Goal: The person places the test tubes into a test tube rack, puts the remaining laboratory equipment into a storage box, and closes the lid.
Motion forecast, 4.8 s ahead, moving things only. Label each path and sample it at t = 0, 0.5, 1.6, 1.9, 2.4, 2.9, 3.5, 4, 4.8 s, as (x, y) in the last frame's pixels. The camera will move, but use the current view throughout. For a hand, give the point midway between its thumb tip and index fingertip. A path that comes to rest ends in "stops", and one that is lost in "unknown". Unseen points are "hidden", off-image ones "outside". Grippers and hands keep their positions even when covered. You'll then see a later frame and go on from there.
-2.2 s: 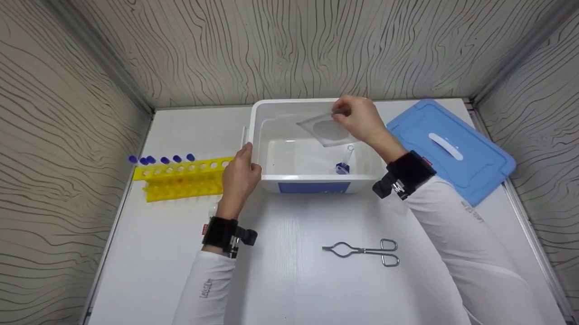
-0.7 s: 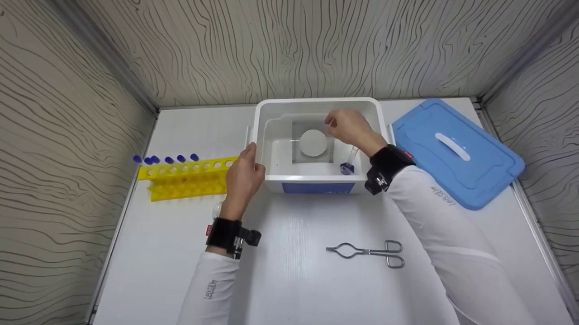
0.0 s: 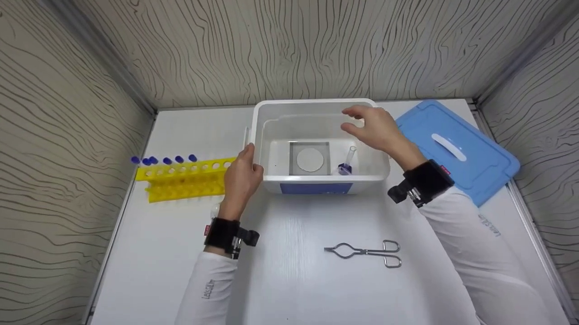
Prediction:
right hand: (350, 127) (363, 131) (357, 202) (351, 221) (355, 247) (365, 259) (374, 256) stops

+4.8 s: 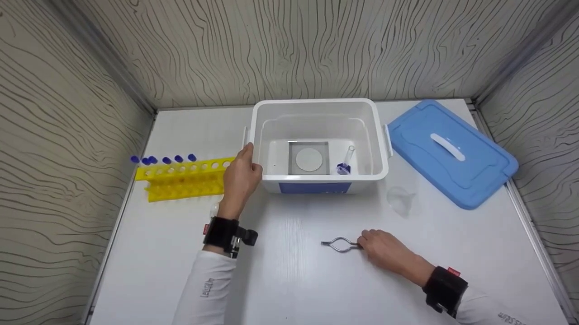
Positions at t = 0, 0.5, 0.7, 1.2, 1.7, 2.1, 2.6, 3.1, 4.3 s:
metal crucible tongs: (358, 246) (358, 246) (356, 244) (350, 226) (350, 177) (330, 141) (308, 143) (310, 165) (330, 169)
right hand: (370, 253) (370, 255) (369, 254) (363, 237) (366, 190) (343, 154) (322, 157) (325, 175) (326, 182)

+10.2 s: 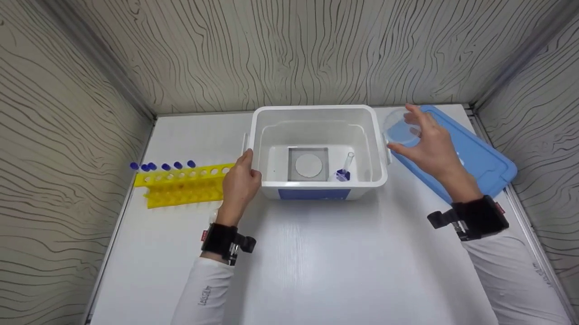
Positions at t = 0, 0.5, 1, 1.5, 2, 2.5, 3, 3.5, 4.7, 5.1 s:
translucent plastic funnel: (402, 128) (362, 126) (340, 136) (331, 156) (329, 166) (328, 168) (330, 175) stops
right hand: (404, 134) (366, 133) (346, 142) (333, 165) (337, 176) (339, 178) (337, 169) (361, 143) (388, 149) (391, 152)

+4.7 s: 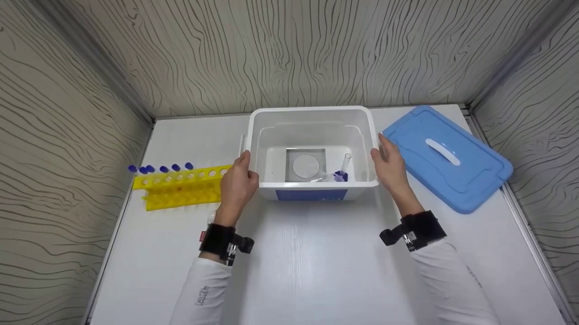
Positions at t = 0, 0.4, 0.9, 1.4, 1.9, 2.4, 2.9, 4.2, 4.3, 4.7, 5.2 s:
glass alcohol lamp with white cap: (212, 219) (212, 219) (212, 219) (212, 219) (212, 219) (222, 221) (222, 217) (215, 177) (221, 169) (250, 148) (283, 142)
left hand: (257, 169) (260, 169) (248, 170) (232, 192) (231, 217) (233, 226) (233, 223) (225, 182) (231, 174) (261, 156) (293, 150)

